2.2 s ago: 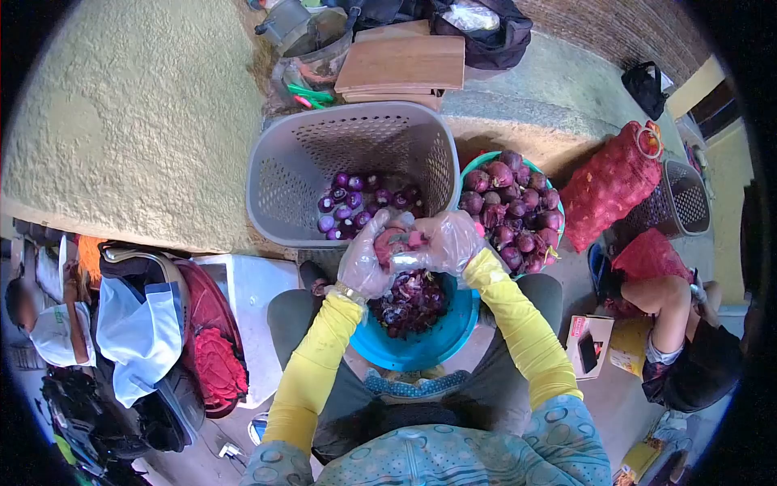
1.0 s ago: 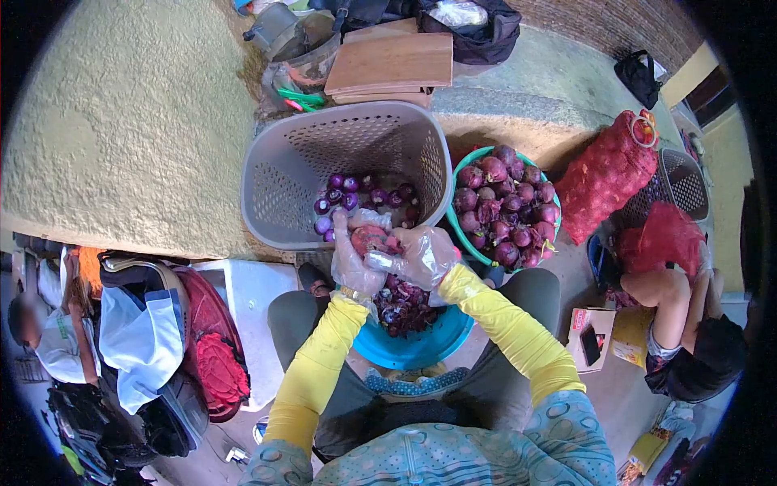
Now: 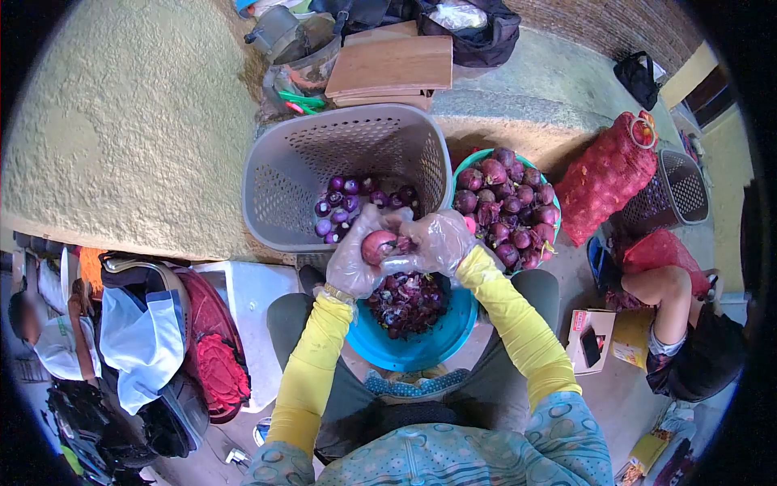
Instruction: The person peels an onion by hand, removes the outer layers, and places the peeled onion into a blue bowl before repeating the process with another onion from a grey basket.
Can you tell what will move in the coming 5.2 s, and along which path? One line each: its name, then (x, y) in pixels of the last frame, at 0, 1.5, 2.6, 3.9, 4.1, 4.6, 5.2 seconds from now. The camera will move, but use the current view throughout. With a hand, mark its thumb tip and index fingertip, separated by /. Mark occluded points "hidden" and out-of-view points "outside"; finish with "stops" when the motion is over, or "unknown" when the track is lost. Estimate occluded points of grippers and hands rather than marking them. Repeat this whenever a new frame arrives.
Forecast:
left hand: (361, 208)/(390, 213) (371, 227)/(393, 217) (365, 221)/(385, 217) (346, 219)/(381, 207) (375, 233)/(391, 219) (359, 215)/(376, 201) (356, 217)/(379, 213)
right hand: (387, 270)/(412, 244) (387, 268)/(401, 237) (382, 271)/(395, 234) (378, 265)/(390, 243) (383, 268)/(396, 228) (371, 265)/(388, 247) (373, 265)/(392, 244)

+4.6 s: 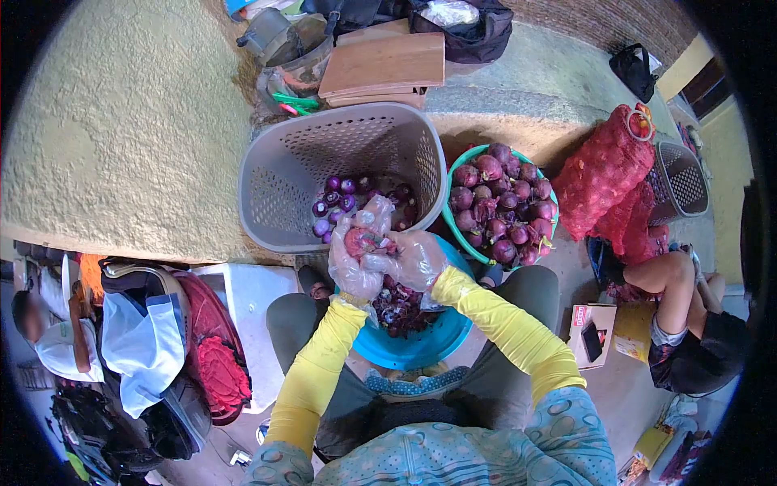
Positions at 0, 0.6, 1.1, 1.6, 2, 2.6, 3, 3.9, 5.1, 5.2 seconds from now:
left hand: (353, 215)/(370, 200) (350, 216)/(373, 212) (354, 214)/(384, 220) (345, 219)/(369, 205) (358, 223)/(373, 220) (348, 220)/(363, 210) (377, 234)/(373, 213) (348, 218)/(375, 208) (331, 219)/(361, 202) (331, 218)/(361, 204)
right hand: (366, 265)/(383, 246) (368, 264)/(387, 243) (376, 266)/(392, 240) (366, 262)/(387, 242) (375, 268)/(391, 235) (365, 258)/(381, 248) (372, 266)/(395, 240) (365, 262)/(387, 247) (365, 256)/(368, 255) (366, 262)/(372, 253)

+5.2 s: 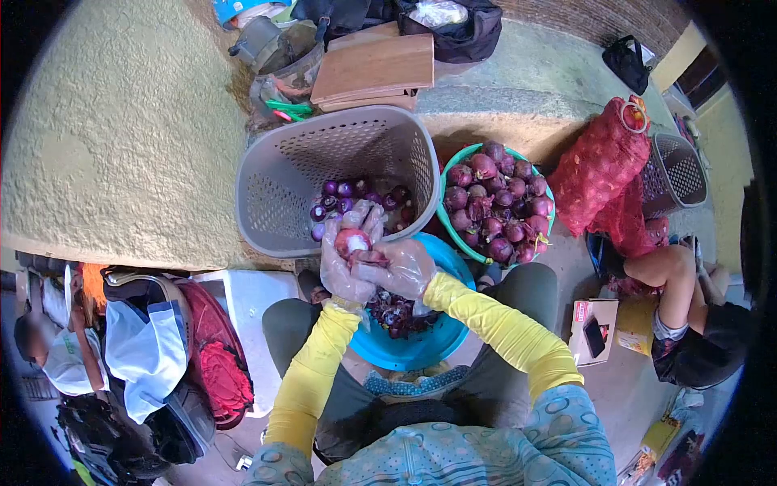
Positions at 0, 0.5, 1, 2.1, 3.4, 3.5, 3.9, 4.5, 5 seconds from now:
red onion: (352, 244) (336, 231) (339, 231) (370, 221) (360, 222) (363, 225) (372, 233) (369, 232) (367, 227)
small knife with pink handle: (374, 255) (390, 258) (406, 262) (400, 212) (408, 215) (407, 219) (407, 226) stops
left hand: (325, 222)/(354, 207) (310, 213)/(334, 205) (312, 212)/(339, 206) (353, 212)/(369, 195) (376, 240)/(363, 195) (378, 244)/(368, 198) (382, 255)/(382, 208) (380, 248)/(381, 210) (359, 231)/(372, 205)
right hand: (360, 264)/(366, 255) (393, 263)/(410, 259) (397, 287)/(417, 268) (383, 238)/(400, 217) (390, 239)/(413, 218) (389, 248)/(413, 224) (391, 251)/(418, 234) (387, 252)/(415, 243) (384, 257)/(414, 246)

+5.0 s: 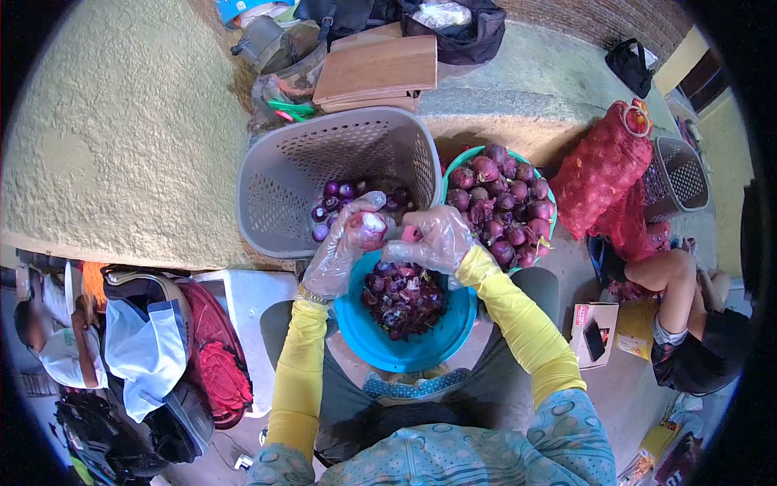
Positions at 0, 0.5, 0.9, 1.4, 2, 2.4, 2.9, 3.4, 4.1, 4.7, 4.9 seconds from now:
red onion: (368, 230) (368, 230) (366, 231) (367, 230) (368, 228) (361, 224) (349, 219) (354, 228) stops
small knife with pink handle: (407, 233) (407, 229) (405, 230) (404, 240) (402, 235) (394, 265) (400, 254) (395, 226) (396, 230) (393, 247) (398, 230)
left hand: (360, 233)/(373, 207) (367, 233)/(376, 213) (367, 231)/(375, 213) (371, 233)/(373, 210) (365, 226)/(376, 209) (340, 209)/(364, 198) (319, 203)/(351, 190) (336, 211)/(352, 196) (340, 210)/(362, 200) (342, 212)/(367, 202) (335, 208)/(364, 200)
right hand: (384, 260)/(415, 249) (387, 252)/(415, 240) (387, 246)/(412, 244) (387, 254)/(414, 247) (381, 253)/(411, 243) (381, 290)/(404, 267) (385, 270)/(402, 260) (375, 249)/(398, 240) (376, 246)/(399, 239) (377, 261)/(401, 252) (378, 254)/(398, 240)

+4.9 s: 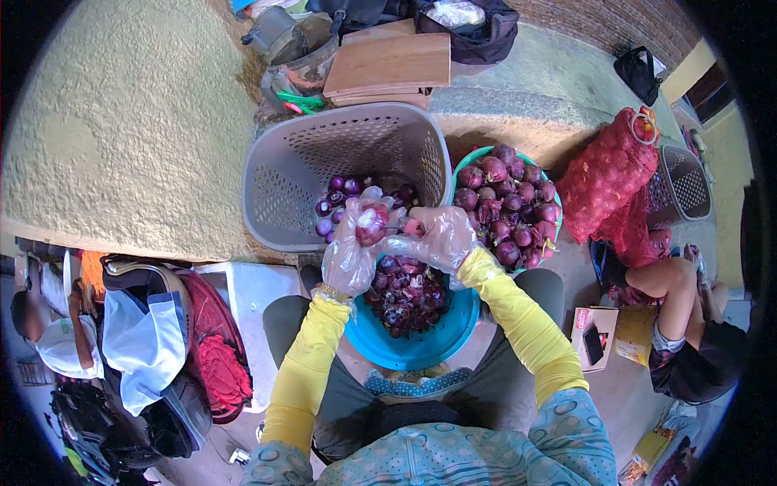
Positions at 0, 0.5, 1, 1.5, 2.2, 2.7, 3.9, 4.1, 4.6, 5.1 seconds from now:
small knife with pink handle: (409, 227) (407, 227) (403, 262) (408, 223) (411, 235) (411, 220) (410, 248) (418, 221) (413, 223) (411, 229)
left hand: (347, 202)/(376, 195) (348, 205)/(380, 197) (342, 203)/(371, 196) (354, 206)/(379, 194) (364, 210)/(384, 194) (357, 207)/(377, 192) (365, 213)/(385, 199) (360, 208)/(379, 194) (364, 206)/(388, 195) (368, 205)/(391, 200)
right hand: (388, 250)/(409, 237) (389, 239)/(408, 238) (390, 279)/(411, 264) (384, 246)/(405, 229) (393, 246)/(420, 246) (388, 240)/(412, 231) (393, 262)/(420, 248) (394, 244)/(421, 232) (392, 242)/(417, 229) (391, 239)/(416, 242)

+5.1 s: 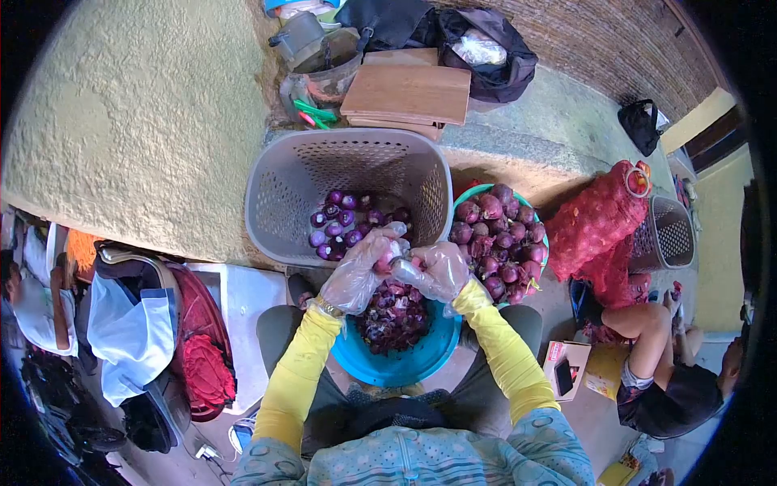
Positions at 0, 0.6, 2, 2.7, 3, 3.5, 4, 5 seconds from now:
red onion: (388, 256) (377, 248) (401, 147) (397, 153) (397, 155) (364, 148) (389, 159) (394, 162)
small knife with pink handle: (414, 261) (402, 286) (459, 154) (446, 170) (432, 187) (458, 236) (435, 174) (438, 172)
left hand: (379, 235)/(399, 231) (363, 225)/(385, 222) (383, 137)/(397, 109) (400, 161)/(403, 117) (382, 145)/(400, 121) (336, 125)/(376, 110) (357, 132)/(396, 126) (358, 132)/(404, 127)
right hand: (396, 268)/(416, 273) (384, 301)/(407, 289) (422, 172)/(458, 163) (417, 181)/(442, 189) (409, 194)/(428, 208) (379, 294)/(407, 276) (394, 198)/(433, 181) (402, 195)/(443, 183)

